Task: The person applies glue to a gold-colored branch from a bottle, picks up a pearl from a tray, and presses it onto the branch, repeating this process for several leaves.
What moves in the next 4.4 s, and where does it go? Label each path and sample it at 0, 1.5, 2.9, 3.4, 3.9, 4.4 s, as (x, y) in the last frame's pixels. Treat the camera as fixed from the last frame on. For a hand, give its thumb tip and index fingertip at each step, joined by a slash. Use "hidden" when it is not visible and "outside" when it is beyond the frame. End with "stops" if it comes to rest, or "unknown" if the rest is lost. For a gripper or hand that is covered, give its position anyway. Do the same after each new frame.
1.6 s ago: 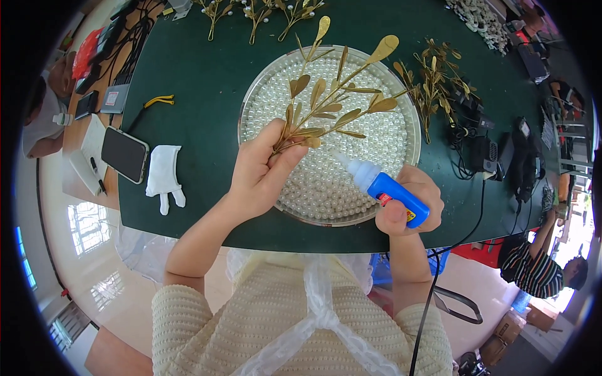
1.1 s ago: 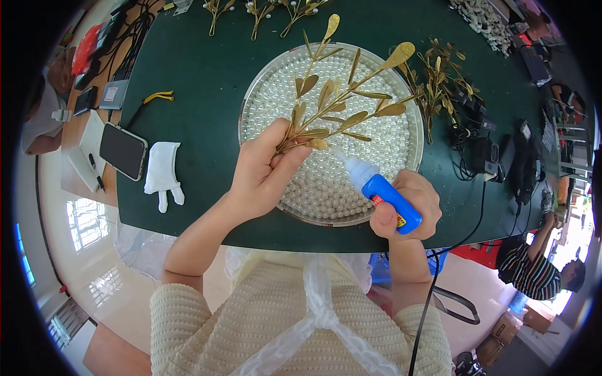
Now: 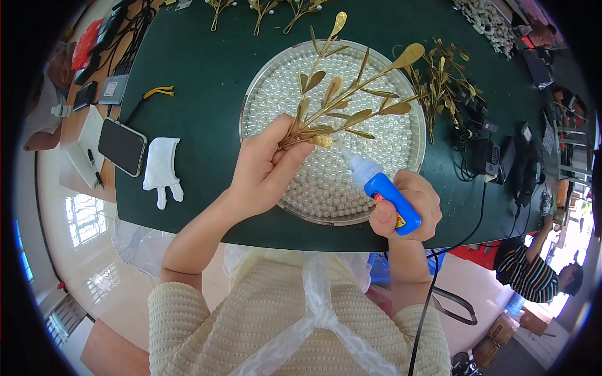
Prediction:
gold leafy branch: (336, 100) (311, 84) (315, 91) stops
blue glue bottle: (386, 196) (454, 158) stops
left hand: (306, 147)/(299, 144) (293, 134)/(289, 130) (295, 137)/(291, 134) stops
right hand: (374, 199)/(392, 201) (443, 160)/(450, 157) (370, 195)/(371, 193) (372, 196)/(371, 190) (375, 193)/(376, 187) (378, 189)/(376, 182)

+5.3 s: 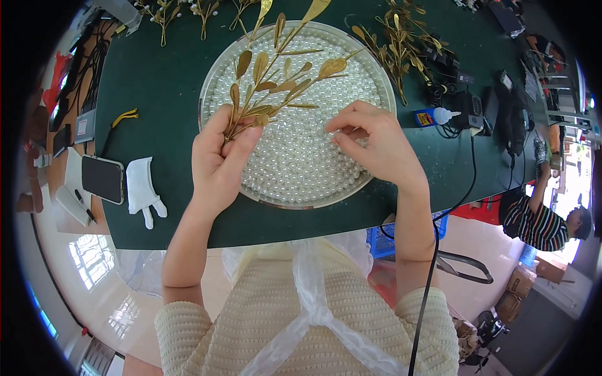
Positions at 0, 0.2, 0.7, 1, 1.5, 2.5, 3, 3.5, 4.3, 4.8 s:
gold leafy branch: (267, 77) (268, 77) (268, 77) (268, 77) (268, 77) (288, 71) (298, 75) (308, 82) (318, 90) (321, 89)
white pearl bead: (333, 136) (333, 133) (334, 126) (333, 128) (331, 131) (350, 114) (343, 120) (334, 122) (324, 127) (324, 127)
left hand: (256, 129)/(254, 126) (256, 129)/(253, 127) (255, 128)/(253, 126) (255, 128)/(253, 127) (257, 129)/(253, 126) (270, 129)/(267, 125) (280, 130)/(279, 129) (284, 135)/(279, 137) (289, 141)/(283, 138) (290, 141)/(284, 137)
right hand: (344, 137)/(338, 128) (342, 136)/(331, 127) (335, 132)/(334, 127) (333, 133)/(330, 126) (327, 136)/(335, 133) (358, 120)/(340, 107) (352, 120)/(335, 107) (343, 127)/(335, 111) (331, 136)/(331, 115) (329, 136)/(329, 117)

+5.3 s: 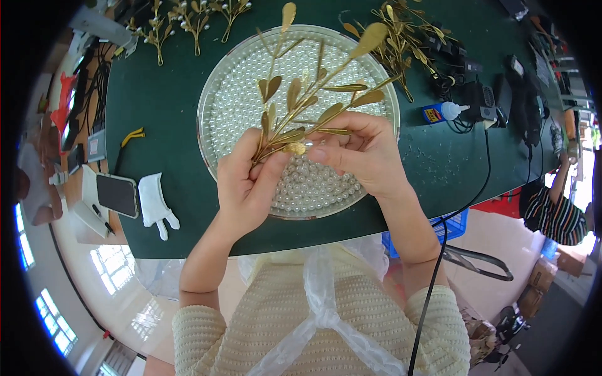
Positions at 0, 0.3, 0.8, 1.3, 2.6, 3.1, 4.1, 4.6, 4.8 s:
gold leafy branch: (306, 99) (284, 101) (276, 105) (277, 102) (269, 94) (268, 89) (285, 89) stops
blue glue bottle: (439, 113) (439, 113) (439, 113) (439, 113) (439, 113) (439, 111) (425, 137) (409, 146) (403, 148)
white pearl bead: (309, 144) (299, 152) (291, 157) (291, 155) (268, 151) (268, 142) stops
left hand: (281, 153)/(275, 154) (270, 159)/(268, 142) (271, 160)/(260, 151) (271, 160)/(259, 152) (259, 154)/(258, 141) (247, 150)/(259, 139) stops
right hand: (315, 155)/(312, 133) (308, 163)/(305, 142) (301, 174)/(303, 152) (301, 173)/(303, 150) (462, 137)/(493, 131) (436, 122)/(444, 119) (452, 129)/(437, 161) (430, 145)/(410, 155) (416, 142)/(404, 157)

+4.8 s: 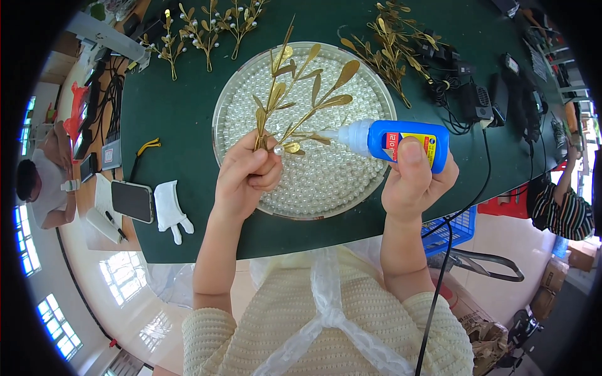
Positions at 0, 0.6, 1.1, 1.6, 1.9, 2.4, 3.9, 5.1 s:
blue glue bottle: (393, 143) (392, 146) (390, 148) (394, 148) (392, 148) (428, 139) (429, 120) (429, 120)
right hand: (405, 138)/(397, 153) (397, 146)/(397, 149) (389, 150)/(396, 148) (393, 147)/(401, 145) (395, 148)/(401, 146) (450, 144)/(429, 147) (399, 142)/(401, 132) (378, 148)/(379, 138)

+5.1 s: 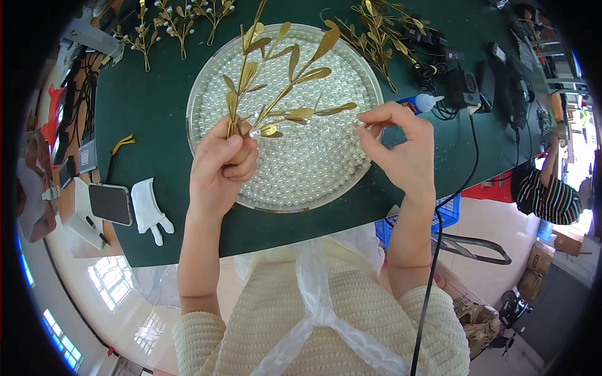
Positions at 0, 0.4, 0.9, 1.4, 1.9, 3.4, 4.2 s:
gold leafy branch: (269, 81) (277, 83) (280, 83) (281, 84) (282, 86) (250, 86) (250, 86)
white pearl bead: (255, 134) (264, 136) (266, 137) (267, 137) (267, 140) (239, 147) (238, 148)
white pearl bead: (361, 123) (350, 119) (313, 118) (310, 117) (305, 119) (291, 126) (285, 122)
left hand: (231, 134)/(249, 135) (239, 138)/(253, 132) (244, 140)/(256, 137) (245, 142)/(256, 137) (245, 139)/(255, 132) (225, 147)/(235, 137) (224, 147)/(234, 136)
right hand: (365, 133)/(366, 124) (352, 131)/(352, 113) (319, 130)/(317, 114) (316, 129)/(314, 112) (314, 130)/(313, 115) (298, 146)/(305, 127) (296, 145)/(303, 125)

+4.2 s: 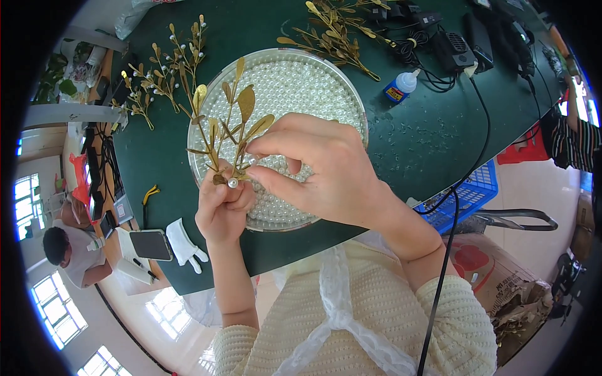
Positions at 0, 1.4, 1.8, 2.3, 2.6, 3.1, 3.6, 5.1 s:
gold leafy branch: (226, 128) (238, 130) (247, 131) (252, 128) (254, 128) stops
blue glue bottle: (400, 87) (424, 82) (424, 104) (400, 156) (395, 158) (394, 160) (397, 161) (393, 170)
white pearl bead: (232, 183) (236, 178) (251, 176) hidden hidden hidden hidden hidden
left hand: (219, 186)/(228, 174) (217, 182)/(232, 176) (232, 186)/(242, 173) (242, 185)/(248, 170) (243, 182)/(246, 170) (246, 182)/(249, 170) stops
right hand: (265, 175)/(266, 155) (421, 87)/(419, 78) (449, 108)/(432, 142) (404, 172)/(407, 172) (392, 172)/(404, 164) (387, 173)/(402, 163) (383, 172)/(401, 164) (373, 180)/(397, 170)

